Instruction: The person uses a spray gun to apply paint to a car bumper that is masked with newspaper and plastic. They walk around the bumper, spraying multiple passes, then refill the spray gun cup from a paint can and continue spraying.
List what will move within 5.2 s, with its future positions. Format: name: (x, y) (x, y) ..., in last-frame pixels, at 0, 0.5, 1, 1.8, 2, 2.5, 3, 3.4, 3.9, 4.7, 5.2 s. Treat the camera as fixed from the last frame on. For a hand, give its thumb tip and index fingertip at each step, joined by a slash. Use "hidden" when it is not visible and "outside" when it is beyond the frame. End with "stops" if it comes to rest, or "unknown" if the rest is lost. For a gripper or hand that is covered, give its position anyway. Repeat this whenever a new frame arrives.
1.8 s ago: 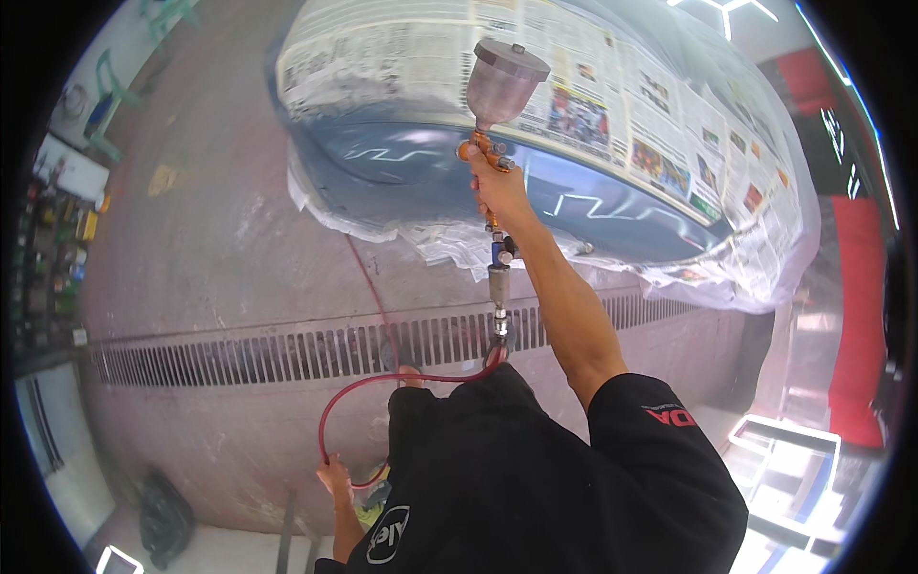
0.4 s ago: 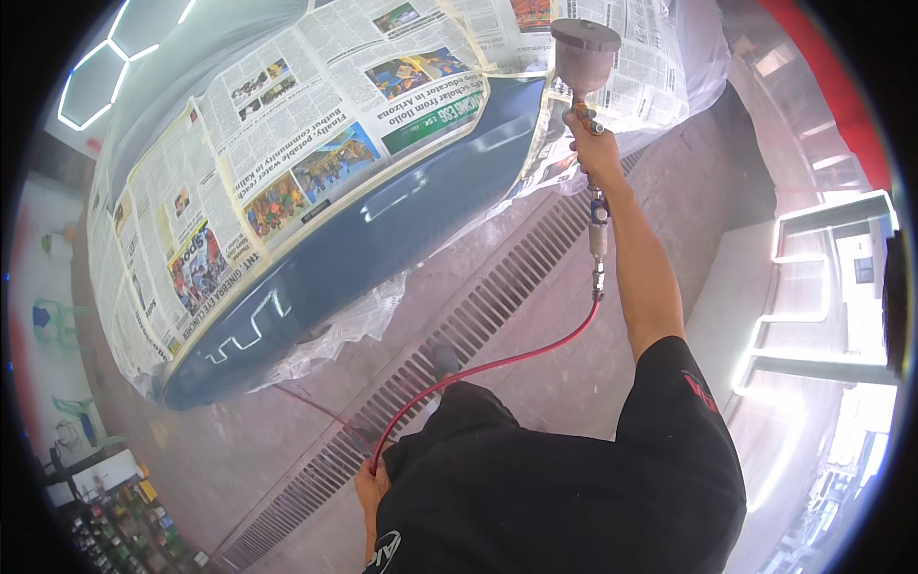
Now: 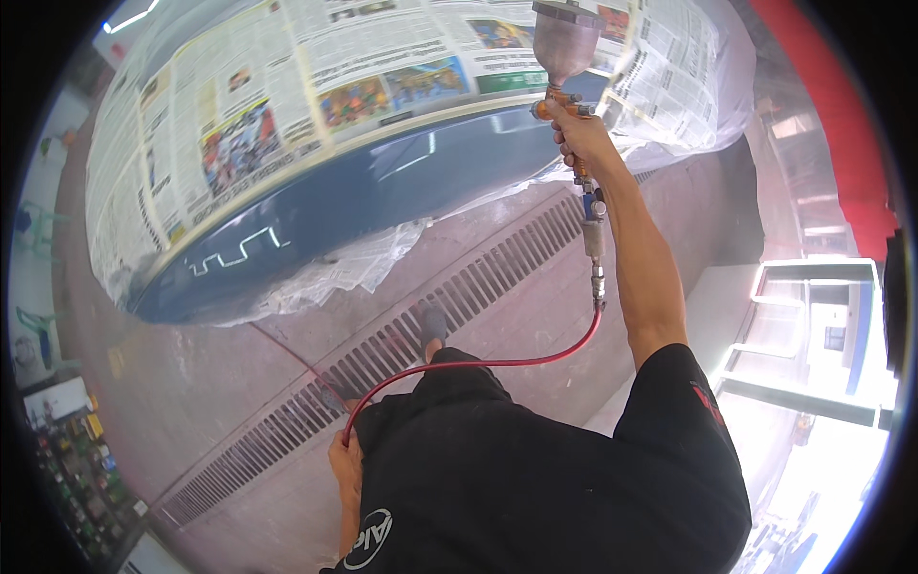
orange spray gun with paint cup: (564, 109) (247, 200) (127, 293) (130, 287) (173, 231) (540, 100) (659, 103) (610, 95) (658, 83) (632, 67) (654, 124)
round gray paint cup lid: (569, 13) (183, 100) (72, 259) (79, 247) (116, 160) (560, 5) (684, 48) hidden hidden hidden (708, 110)
red air hose: (452, 364) (354, 419) (312, 440) (318, 436) (336, 421) (451, 356) (511, 322) (514, 332) (547, 320) (547, 309) (468, 322)
left hand: (351, 427)/(356, 442) (305, 488)/(314, 494) (325, 519)/(336, 522) (316, 517)/(322, 515) (298, 497)/(304, 501) (353, 430)/(358, 441) (428, 413)/(430, 421) (439, 416)/(441, 422) (447, 405)/(444, 412) (449, 403)/(447, 409) (411, 432)/(414, 438)
right hand: (544, 103)/(555, 128) (227, 206)/(258, 219) (121, 303)/(136, 305) (127, 302)/(145, 308) (164, 243)/(190, 257) (527, 97)/(529, 123) (644, 96)/(639, 112) (600, 87)/(599, 111) (644, 73)/(638, 90) (613, 39)/(619, 61) (655, 114)/(641, 128)

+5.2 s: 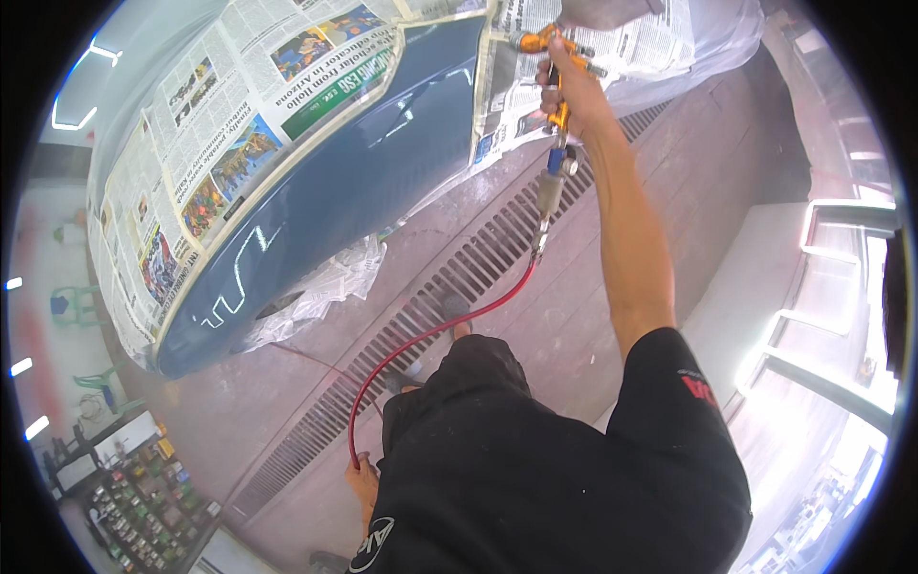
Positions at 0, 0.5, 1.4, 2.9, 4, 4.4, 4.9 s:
orange spray gun with paint cup: (559, 55) (525, 177) (482, 217) (308, 343) (319, 274) (225, 352) (192, 388)
round gray paint cup lid: (643, 4) (580, 138) (524, 199) (308, 298) (313, 204) (185, 309) (141, 349)
red air hose: (419, 339) (401, 378) (369, 370) (350, 439) (366, 417) (343, 441) (342, 450)
left hand: (362, 453)/(369, 455) (350, 473)/(353, 478) (354, 453)/(357, 458) (346, 498)/(351, 501) (348, 486)/(356, 491) (352, 505)/(358, 507) (354, 511)/(360, 512)
right hand: (552, 40)/(543, 68) (521, 176)/(512, 193) (480, 217)/(471, 226) (297, 348)/(306, 352) (311, 287)/(335, 301) (222, 362)/(243, 364) (185, 402)/(202, 391)

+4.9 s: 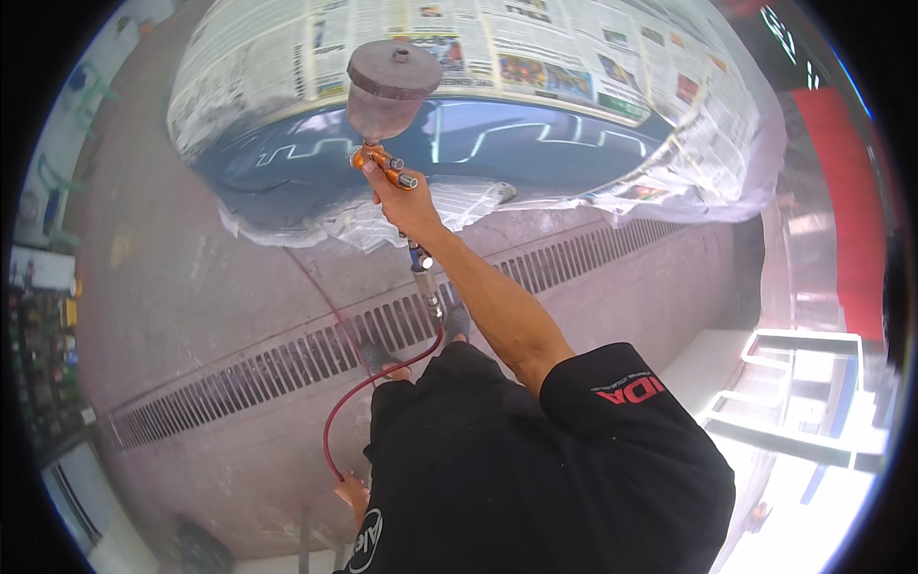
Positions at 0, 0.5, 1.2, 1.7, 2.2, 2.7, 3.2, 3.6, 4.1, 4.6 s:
orange spray gun with paint cup: (383, 161) (585, 150) (628, 164) (654, 194) (611, 192) (649, 214) (581, 198) (627, 213) (564, 166) (431, 224)
round gray paint cup lid: (394, 67) (628, 91) (675, 128) (702, 181) (671, 173) (699, 213) (630, 175) (686, 214) (656, 144) (517, 187)
red air hose: (361, 385) (424, 343) (442, 325) (454, 330) (430, 335) (454, 322) (432, 349) (408, 331) (369, 362) (259, 404)
left hand: (345, 467)/(351, 470) (362, 416)/(367, 422) (399, 409)/(403, 415) (406, 411)/(411, 421) (399, 416)/(402, 419) (406, 407)/(410, 414) (405, 423)/(411, 430) (395, 427)/(402, 432) (360, 458)/(350, 460) (324, 459)/(313, 455)
right hand: (368, 163)/(368, 179) (577, 146)/(567, 165) (623, 161)/(608, 176) (650, 194)/(637, 201) (617, 198)/(601, 209) (648, 211)/(631, 220) (584, 201)/(570, 209) (626, 210)/(607, 214) (565, 168)/(543, 170) (416, 217)/(404, 228)

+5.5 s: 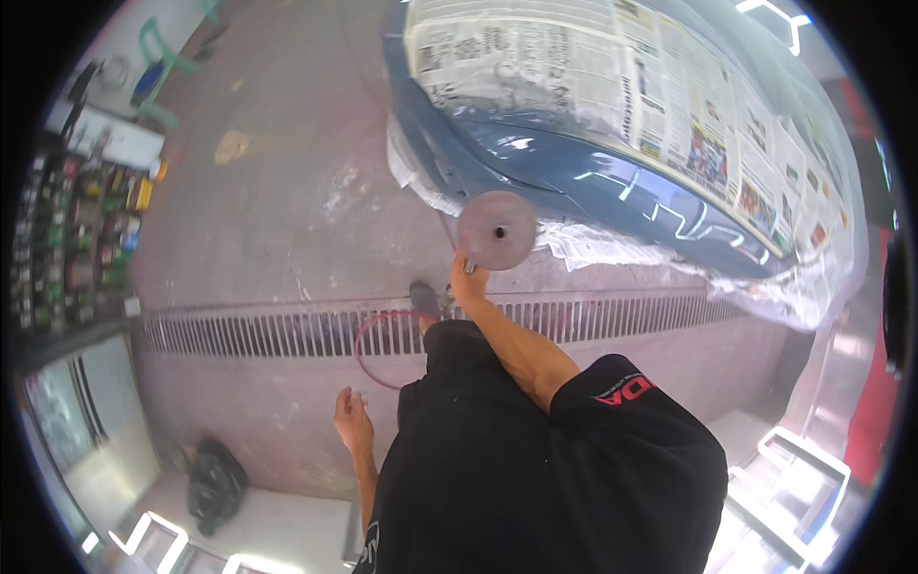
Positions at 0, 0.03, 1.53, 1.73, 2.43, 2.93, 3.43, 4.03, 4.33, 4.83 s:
orange spray gun with paint cup: (480, 258) (475, 256) (202, 230) (178, 241) (97, 143) (364, 43) (608, 83) (763, 187) (788, 211) (806, 222)
round gray paint cup lid: (498, 231) (489, 231) (176, 218) (155, 211) hidden outside (659, 21) (799, 150) (818, 177) (841, 208)
red air hose: (359, 337) (361, 334) (310, 395) (283, 409) (219, 332) (264, 317) (406, 325) (649, 350) (697, 363) (720, 350)
left hand: (357, 396)/(351, 389) (351, 395)/(345, 387) (217, 274)/(218, 231) (197, 272)/(201, 237) (78, 154)/(124, 134) (387, 26)/(379, 57) (635, 79)/(620, 92) (780, 189)/(768, 194) (801, 211)/(793, 216) (816, 227)/(807, 229)
right hand: (457, 244)/(469, 235) (454, 248)/(469, 239) (196, 240)/(204, 217) (169, 255)/(182, 234) (213, 346)/(229, 350) (301, 402)/(293, 412) (419, 450)/(395, 461) (619, 454)/(597, 463) (673, 446)/(655, 457) (711, 423)/(699, 434)

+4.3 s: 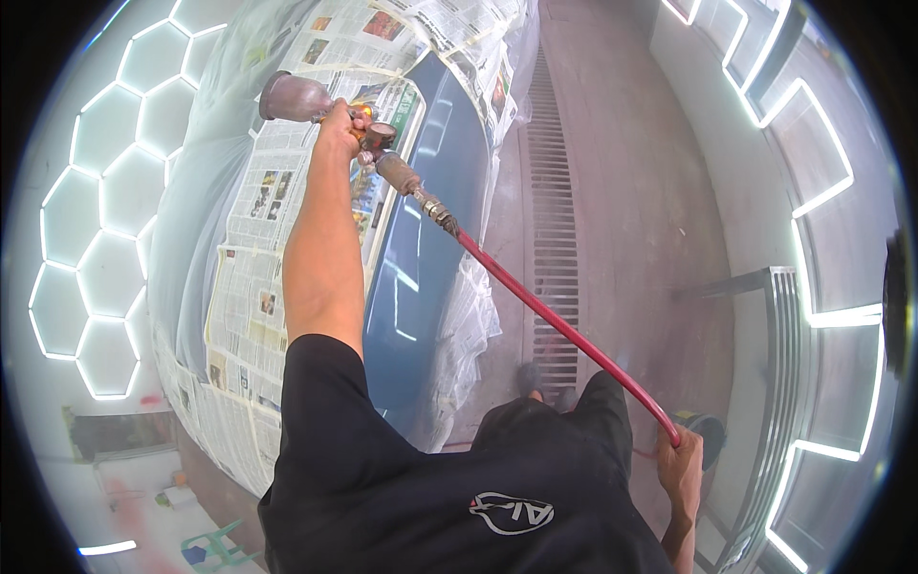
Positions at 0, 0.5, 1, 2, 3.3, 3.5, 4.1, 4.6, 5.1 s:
orange spray gun with paint cup: (349, 122) (359, 69) (485, 50) (530, 180) (505, 267) (494, 289) (469, 423) (495, 437) (621, 544)
round gray paint cup lid: (273, 95) (305, 23) (419, 71) (531, 147) (540, 244) (549, 277) (486, 463) (490, 473) (656, 567)
red air hose: (574, 337) (574, 226) (606, 228) (624, 263) (581, 323) (583, 326) (559, 321) (576, 300) (562, 368)
left hand: (339, 98)/(352, 110) (359, 49)/(369, 63) (499, 57)/(473, 56) (540, 188)/(527, 185) (511, 276)/(501, 275) (505, 293)/(495, 296) (467, 420)/(472, 408) (487, 442)/(487, 438) (618, 556)/(608, 547)
right hand: (665, 421)/(668, 446) (682, 246)/(694, 269) (666, 207)/(675, 218) (653, 250)/(660, 254) (598, 309)/(599, 307) (609, 308)/(610, 305) (626, 307)/(628, 301) (659, 286)/(659, 275) (628, 366)/(629, 352)

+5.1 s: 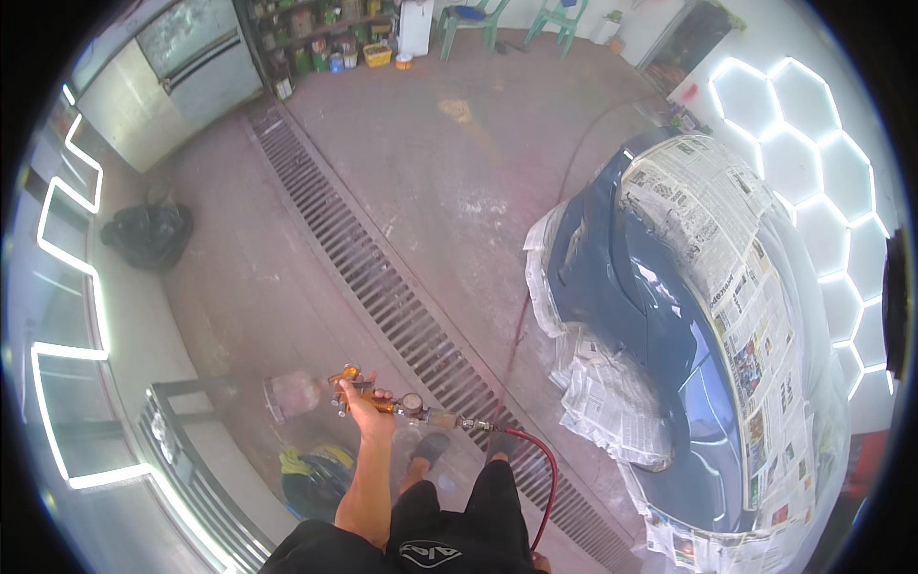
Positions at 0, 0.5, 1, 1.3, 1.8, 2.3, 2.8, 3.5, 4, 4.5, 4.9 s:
orange spray gun with paint cup: (351, 393) (397, 224) (371, 113) (397, 55) outside outside outside outside (620, 2) (645, 19) (664, 38)
round gray paint cup lid: (274, 400) (319, 189) (355, 57) (371, 19) outside outside outside outside outside (635, 5) (645, 21)
red air hose: (552, 466) (519, 433) (450, 336) (439, 267) (431, 154) (500, 7) outside outside outside (627, 9) (651, 31)
left hand: (339, 380)/(356, 375) (397, 201)/(416, 207) (373, 91)/(381, 103) (402, 40)/(409, 53) outside outside outside outside outside outside/(639, 8) (645, 17)/(649, 24)
right hand: (509, 515)/(512, 521) (471, 474)/(463, 485) (406, 389)/(394, 403) (378, 309)/(367, 322) (377, 200)/(371, 212) outside outside outside (616, 0)/(631, 5) (640, 18)/(656, 23) (659, 35)/(670, 42)

